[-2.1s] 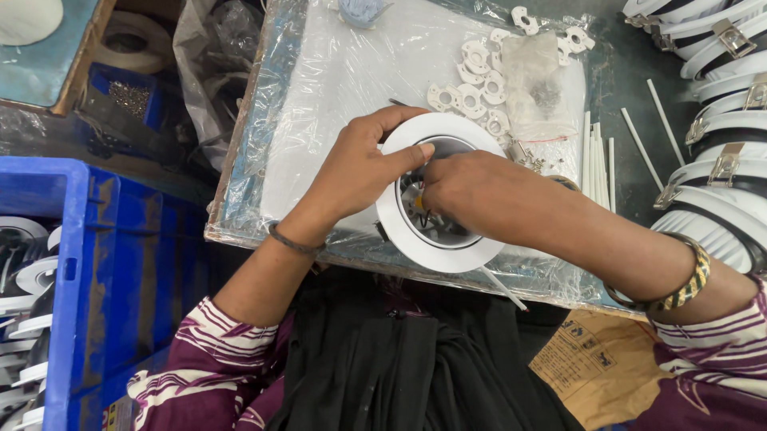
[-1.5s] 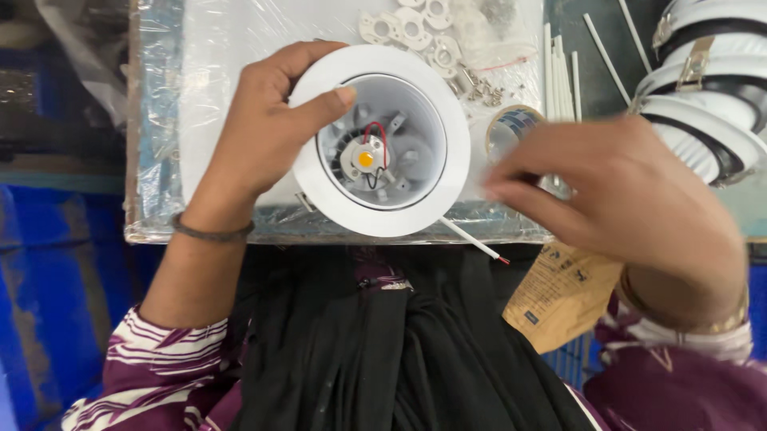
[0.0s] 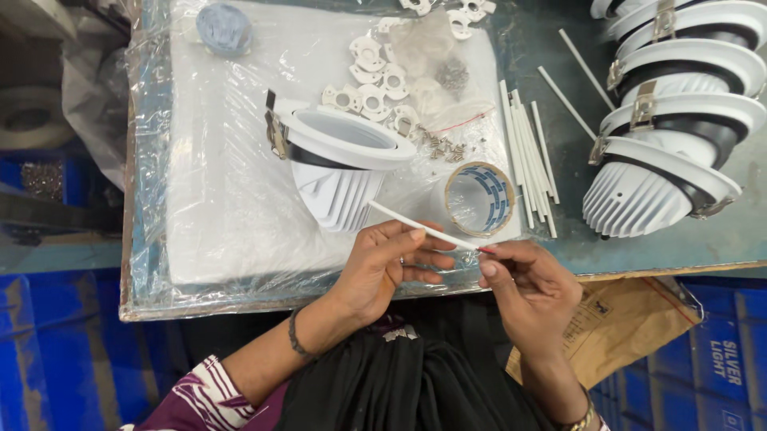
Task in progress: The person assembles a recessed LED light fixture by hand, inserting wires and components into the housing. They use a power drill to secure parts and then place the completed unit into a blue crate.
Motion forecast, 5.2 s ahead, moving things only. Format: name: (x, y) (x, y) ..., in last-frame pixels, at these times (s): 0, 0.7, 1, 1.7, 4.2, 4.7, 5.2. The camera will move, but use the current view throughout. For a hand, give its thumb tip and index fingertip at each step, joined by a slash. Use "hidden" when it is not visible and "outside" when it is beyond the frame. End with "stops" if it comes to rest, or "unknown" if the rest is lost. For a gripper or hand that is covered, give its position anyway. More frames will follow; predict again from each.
white round LED downlight housing: (340, 158) (340, 158) (380, 194) (347, 198) (388, 147) (384, 158) (380, 193)
left hand: (416, 234)/(436, 236) (398, 222)/(370, 159) (351, 256)/(363, 237) (322, 259)/(329, 246) (379, 248)/(394, 189) (364, 257)/(393, 200) (353, 282)/(376, 229)
right hand: (488, 262)/(493, 249) (536, 277)/(537, 270) (552, 273)/(547, 279) (563, 276)/(561, 286) unknown

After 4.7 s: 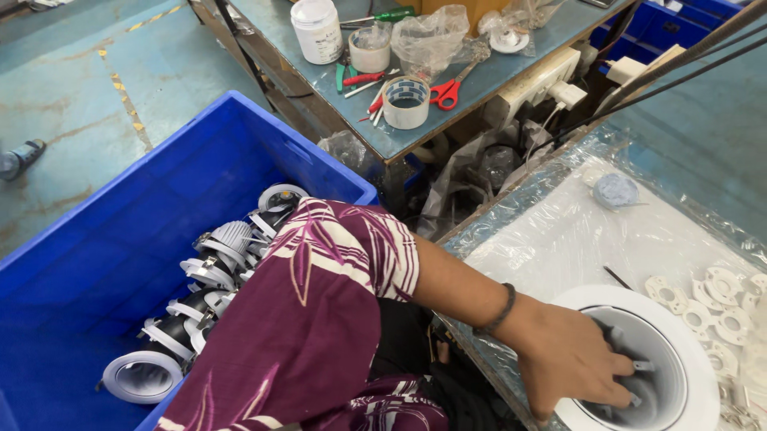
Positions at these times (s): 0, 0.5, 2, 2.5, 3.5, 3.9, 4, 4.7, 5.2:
white round LED downlight housing: (632, 363) (608, 381) (565, 384) (563, 385) (576, 377) (570, 372) stops
left hand: (538, 411)/(612, 402) (522, 417)/(584, 405) (496, 402)/(551, 403) (490, 394)/(548, 400) (503, 426)/(576, 407) outside/(564, 386) outside/(565, 388) outside/(568, 391) (513, 427)/(589, 372)

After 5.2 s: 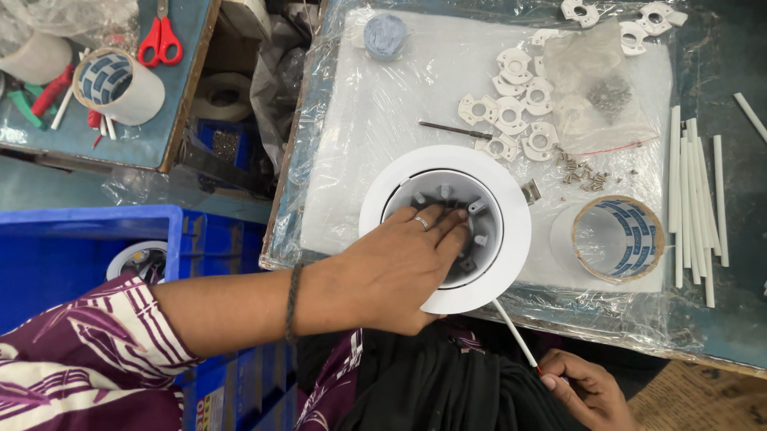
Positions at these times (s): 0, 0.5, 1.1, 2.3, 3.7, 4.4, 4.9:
white round LED downlight housing: (445, 229) (453, 225) (458, 228) (468, 223) (458, 224) (467, 220) (475, 227)
left hand: (432, 313)/(458, 223) (426, 322)/(454, 248) (441, 339)/(448, 234) (417, 317)/(427, 263) (407, 290)/(416, 277) (418, 289)/(420, 276) (426, 293)/(422, 276)
right hand: (547, 379)/(545, 385) (549, 379)/(549, 384) (554, 379)/(555, 384) (580, 387)/(575, 369) (445, 322)/(465, 244) (454, 315)/(473, 244) (454, 324)/(476, 251)

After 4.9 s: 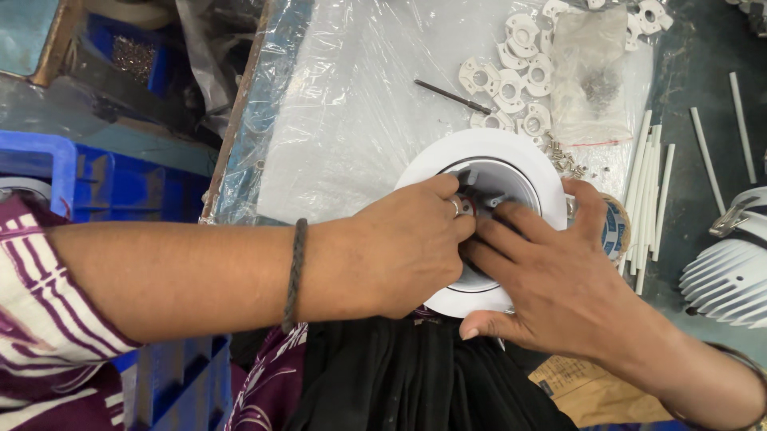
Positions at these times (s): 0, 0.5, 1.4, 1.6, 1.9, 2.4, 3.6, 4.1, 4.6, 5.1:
white round LED downlight housing: (482, 221) (484, 217) (463, 214) (456, 215) (443, 212) (460, 218) (466, 211) (492, 188) (484, 190) (513, 192)
left hand: (421, 286)/(415, 267) (418, 276)/(416, 266) (404, 269)/(409, 247) (396, 270)/(406, 249) (395, 268)/(407, 244) (401, 267)/(411, 244) (406, 290)/(451, 222) (441, 260)/(452, 219) (443, 263)/(463, 217) (469, 262)/(479, 232)
right hand: (456, 325)/(476, 245) (468, 324)/(486, 240) (534, 321)/(537, 307) (513, 330)/(510, 319) (516, 362)/(510, 352) (507, 368)/(512, 368) (494, 357)/(499, 357) (500, 348)/(503, 350) (505, 357)/(511, 355) (519, 279)/(521, 274)

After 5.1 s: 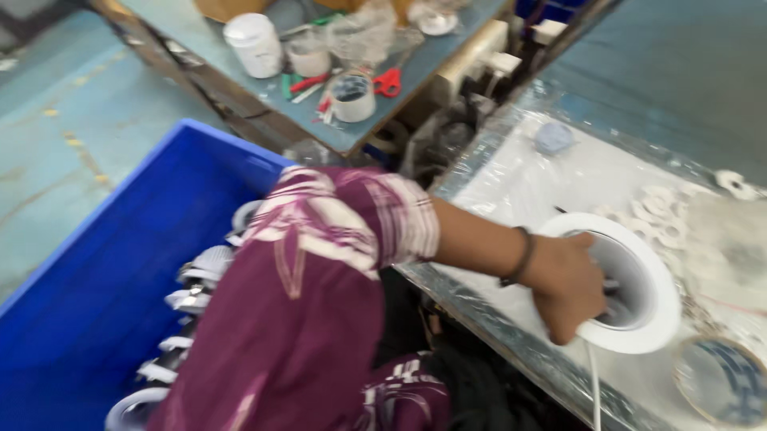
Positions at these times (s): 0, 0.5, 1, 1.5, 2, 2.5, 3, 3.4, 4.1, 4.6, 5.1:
white round LED downlight housing: (606, 283) (528, 277) (500, 268) (531, 278) (544, 272) (579, 329) (576, 326) (575, 334) (567, 337) (581, 322) (573, 318)
left hand: (549, 330)/(567, 317) (490, 318)/(487, 309) (503, 228)/(527, 175) (516, 234)/(555, 196) (525, 240)/(549, 238) (552, 269)/(592, 276) (556, 266)/(588, 271) (552, 275)/(585, 278) (550, 279)/(581, 280) (574, 279)/(608, 281) (560, 274)/(592, 273)
right hand: (614, 418)/(619, 413) (565, 295)/(557, 281) (542, 280)/(552, 285) (568, 295)/(554, 277) (575, 423)/(588, 425) (567, 399)/(583, 392) (562, 403)/(568, 388) (557, 407)/(569, 390) (555, 426)/(565, 398) (516, 405)/(555, 328) (511, 396)/(544, 333)

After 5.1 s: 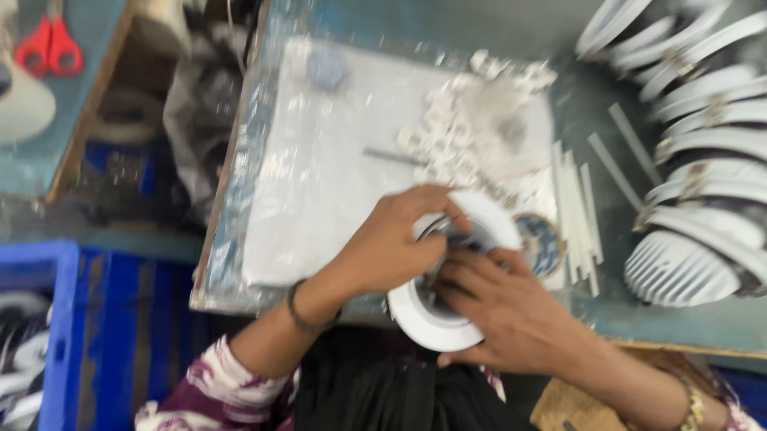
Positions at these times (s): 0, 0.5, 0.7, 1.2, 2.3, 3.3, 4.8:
white round LED downlight housing: (455, 269) (377, 260) (392, 258) (398, 254) (416, 245) (421, 248) (392, 241)
left hand: (430, 238)/(454, 224) (355, 226)/(373, 214) (379, 224)/(389, 215) (374, 226)/(397, 212) (399, 214)/(416, 205) (399, 217)/(420, 208) (361, 215)/(382, 200)
right hand: (439, 365)/(436, 289) (524, 189)/(524, 180) (502, 189)/(499, 183) (512, 184)/(516, 184) (417, 272)/(417, 273) (421, 270)/(429, 271) (764, 148)/(678, 138)

